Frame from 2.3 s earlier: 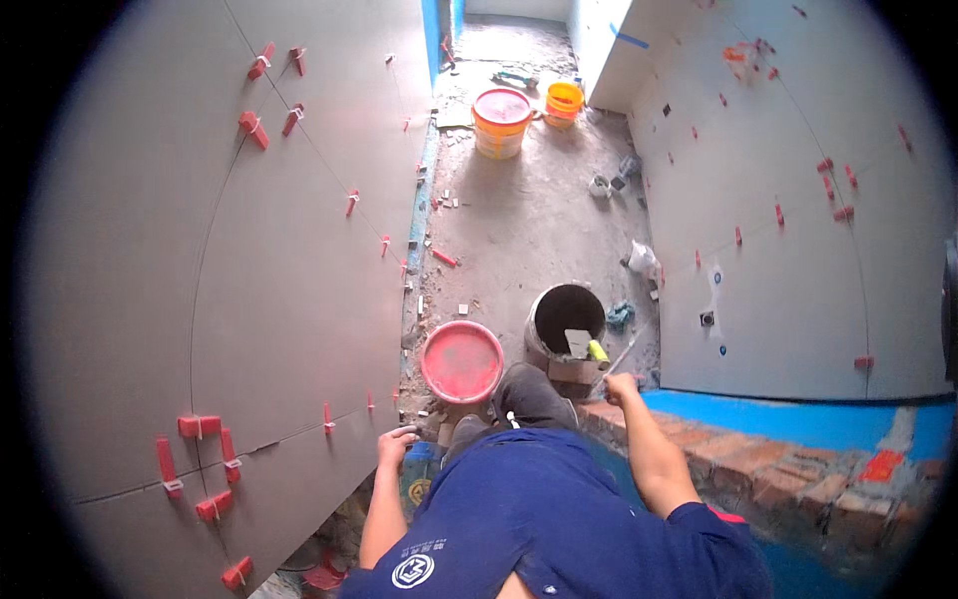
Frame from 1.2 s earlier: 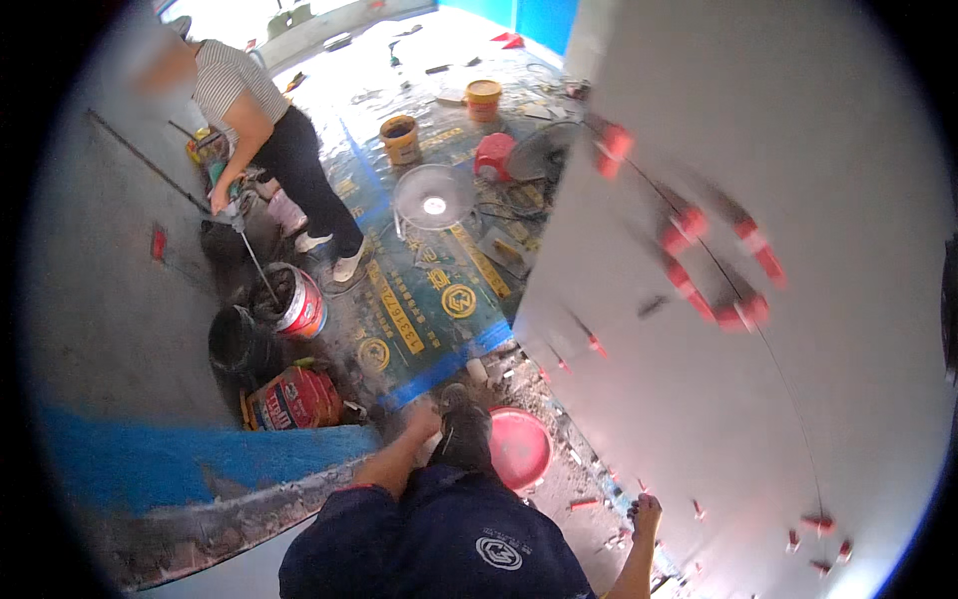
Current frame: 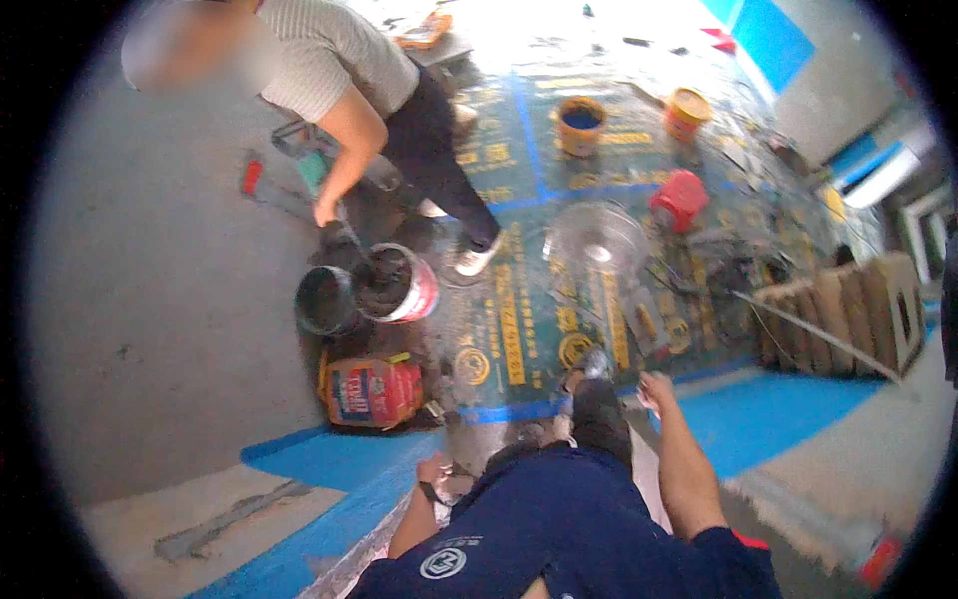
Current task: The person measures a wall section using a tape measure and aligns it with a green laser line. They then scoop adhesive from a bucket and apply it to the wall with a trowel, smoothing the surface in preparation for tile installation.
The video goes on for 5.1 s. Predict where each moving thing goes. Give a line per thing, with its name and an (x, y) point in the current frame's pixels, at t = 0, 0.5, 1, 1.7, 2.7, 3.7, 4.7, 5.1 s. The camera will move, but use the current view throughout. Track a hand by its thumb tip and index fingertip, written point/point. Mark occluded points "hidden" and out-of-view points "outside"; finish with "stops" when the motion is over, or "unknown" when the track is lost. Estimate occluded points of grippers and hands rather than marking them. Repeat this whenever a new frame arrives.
long steel ruler: (823, 332) (823, 332) (823, 332) (842, 352) (617, 428) outside outside outside
left hand: (447, 450)/(450, 456) (481, 349)/(482, 351) (488, 285)/(489, 285) (554, 247)/(545, 256) (603, 261)/(597, 259) outside outside outside
right hand: (644, 372)/(646, 377) (712, 366)/(709, 372) (743, 382)/(736, 388) (874, 361)/(864, 363) (645, 440)/(650, 442) outside outside outside

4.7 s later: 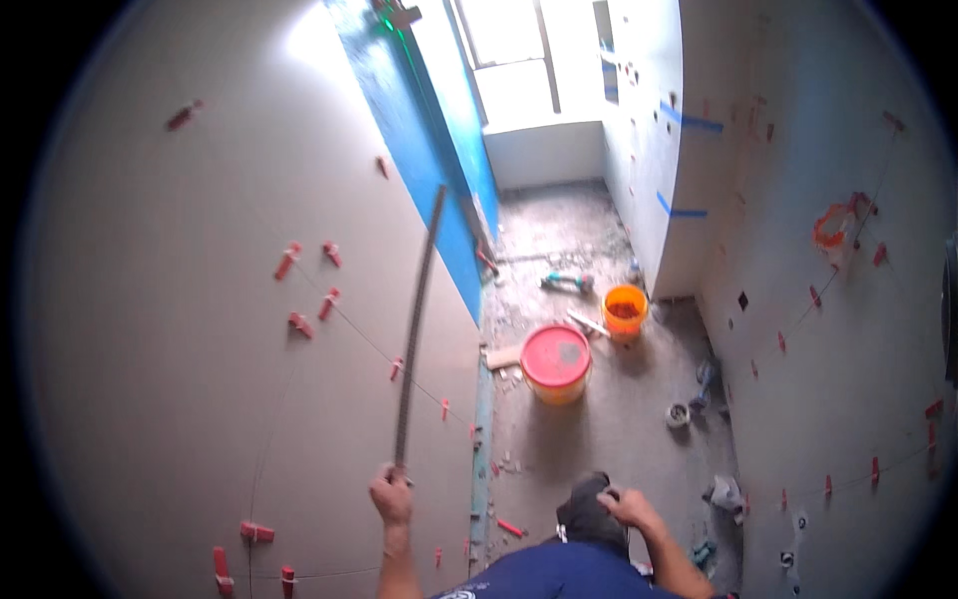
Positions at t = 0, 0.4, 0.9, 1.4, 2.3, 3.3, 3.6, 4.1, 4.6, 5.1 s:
long steel ruler: (401, 457) (302, 370) (193, 163) outside outside outside outside outside (382, 54) (518, 200)
left hand: (396, 464)/(402, 473) (308, 362)/(304, 360) (232, 128)/(225, 121) outside outside outside stops
right hand: (599, 497)/(605, 497) (635, 383)/(642, 386) (591, 282)/(595, 283) (555, 241)/(556, 248) (569, 179)/(572, 186) (553, 150)/(556, 155) (557, 153)/(560, 158) (605, 187)/(607, 192) (642, 252)/(643, 255) (552, 185)/(554, 202)

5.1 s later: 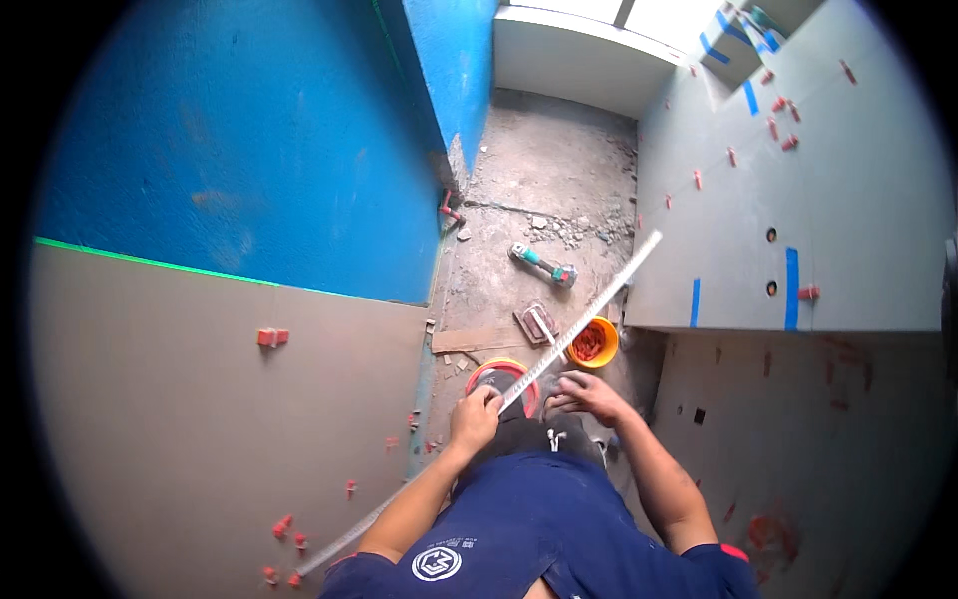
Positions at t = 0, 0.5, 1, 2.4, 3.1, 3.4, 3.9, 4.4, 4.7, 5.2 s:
long steel ruler: (506, 401) (535, 374) (506, 359) (387, 293) (385, 301) (390, 303) stops
left hand: (498, 397)/(497, 397) (544, 390)/(539, 389) (489, 376)/(496, 372) (377, 335)/(379, 332) (384, 325)/(384, 322) (388, 323)/(388, 320) (391, 321)/(390, 319) (390, 326)/(392, 323) stops
right hand: (566, 378)/(558, 382) (565, 328)/(563, 337) (551, 303)/(550, 313) (500, 121)/(502, 124) outside outside outside outside outside outside

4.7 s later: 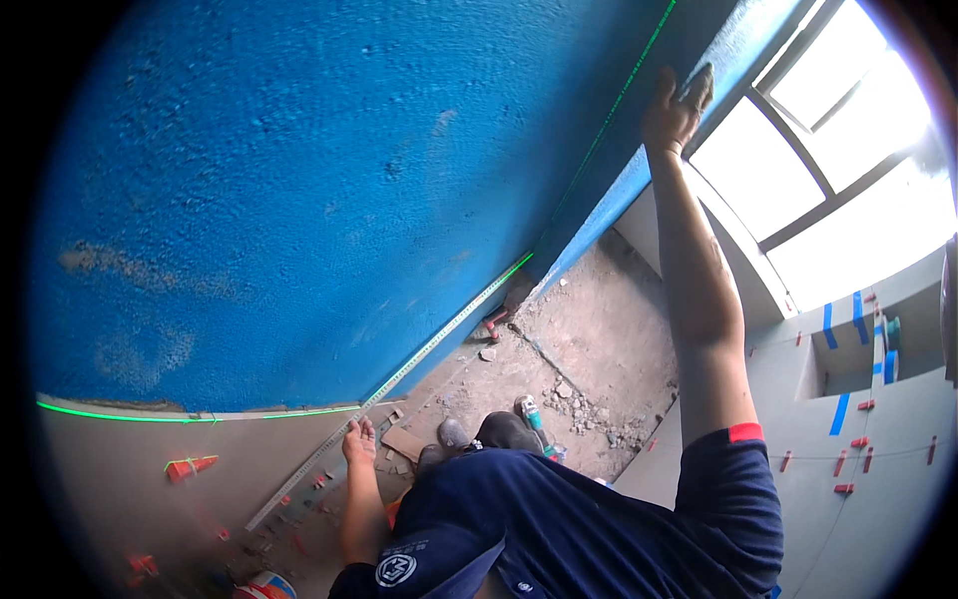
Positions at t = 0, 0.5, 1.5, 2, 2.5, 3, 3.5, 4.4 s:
long steel ruler: (382, 389) (379, 393) (374, 404) (376, 402) (374, 404) (381, 397) (386, 410) (406, 472)
left hand: (350, 419)/(356, 417) (349, 420)/(353, 416) (358, 420)/(361, 418) (359, 416)/(364, 414) (360, 415)/(366, 414) (362, 414)/(365, 413) (362, 436)/(365, 432) (387, 499)/(394, 492)
right hand: (663, 68)/(710, 69) (659, 67)/(711, 68) (674, 70)/(697, 56) (676, 66)/(711, 64) (676, 70)/(715, 67) (680, 80)/(711, 67) (670, 67)/(711, 67) (662, 83)/(698, 66)

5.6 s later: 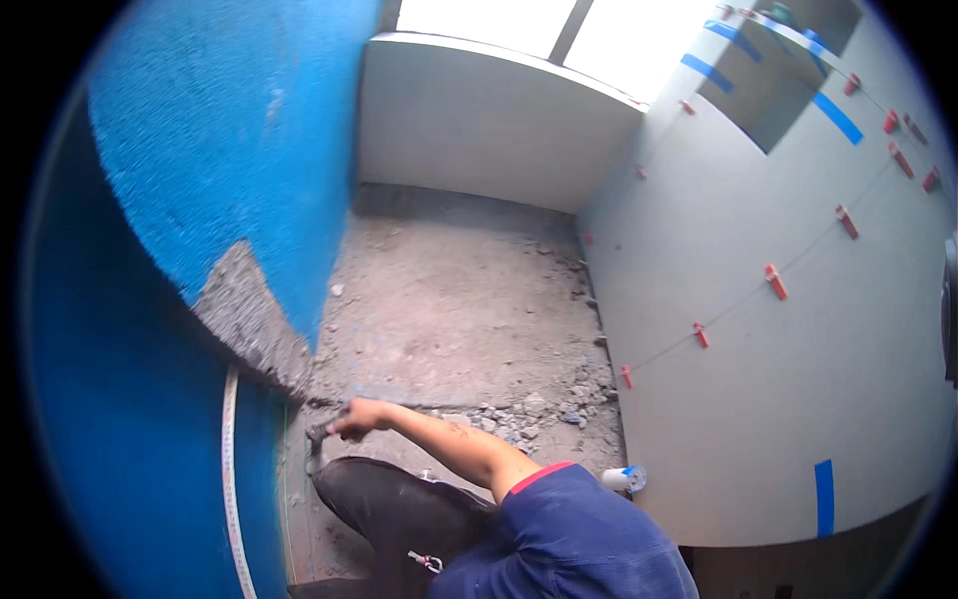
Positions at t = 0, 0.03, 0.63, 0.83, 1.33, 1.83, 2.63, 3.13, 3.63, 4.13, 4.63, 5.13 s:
long steel ruler: (239, 562) (239, 559) (230, 574) outside (280, 590) (283, 585) (270, 577) (268, 582) (266, 592) (265, 598) (261, 580) (223, 572)
red and black hand tool: (326, 431) (329, 435) (530, 376) (545, 391) (544, 403) stops
right hand: (328, 431)/(341, 435) (339, 434)/(351, 438) (538, 400)/(547, 387) (548, 420)/(555, 406) (475, 392)/(482, 374) (355, 470)/(347, 443) (361, 464)/(357, 443) (357, 467)/(356, 447) (358, 464)/(352, 447) (353, 458)/(351, 441) (353, 460)/(350, 446) (339, 479)/(336, 459)

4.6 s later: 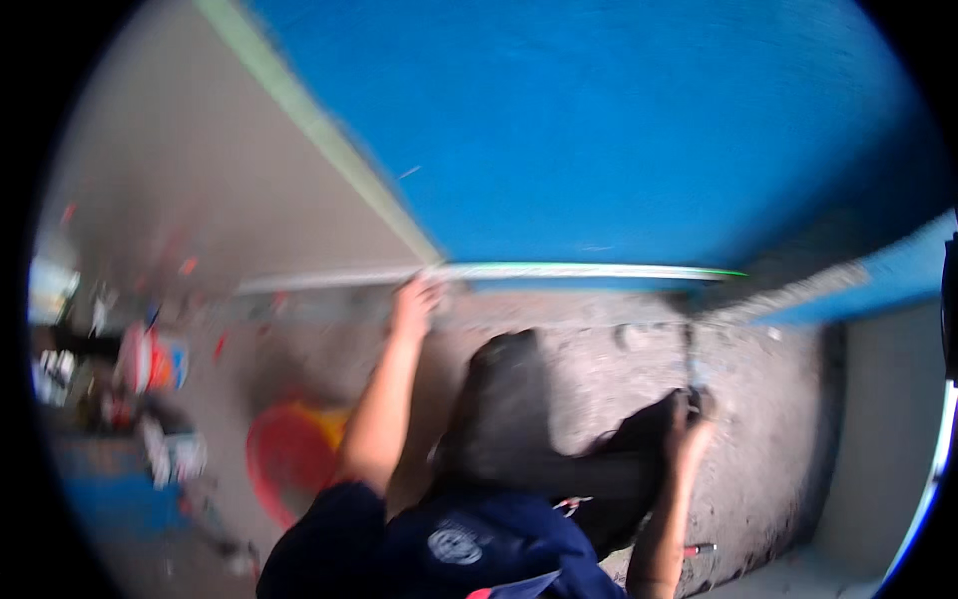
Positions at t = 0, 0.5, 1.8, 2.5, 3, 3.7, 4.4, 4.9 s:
long steel ruler: (486, 271) (503, 232) (513, 85) (427, 109) (422, 104) (490, 95) (506, 37) (488, 42)
left hand: (418, 275)/(430, 274) (291, 278)/(304, 269) (236, 156)/(265, 145) (257, 158)/(286, 153) (263, 149)/(292, 147) (225, 179)/(247, 156) (225, 147)/(255, 143) (229, 152)/(261, 150)
right hand: (682, 398)/(690, 391) (656, 381)/(670, 374) (649, 366)/(662, 359) (659, 365)/(667, 359) (659, 363)/(669, 356) (604, 367)/(620, 353) (549, 350)/(550, 334) (560, 338)/(555, 325)

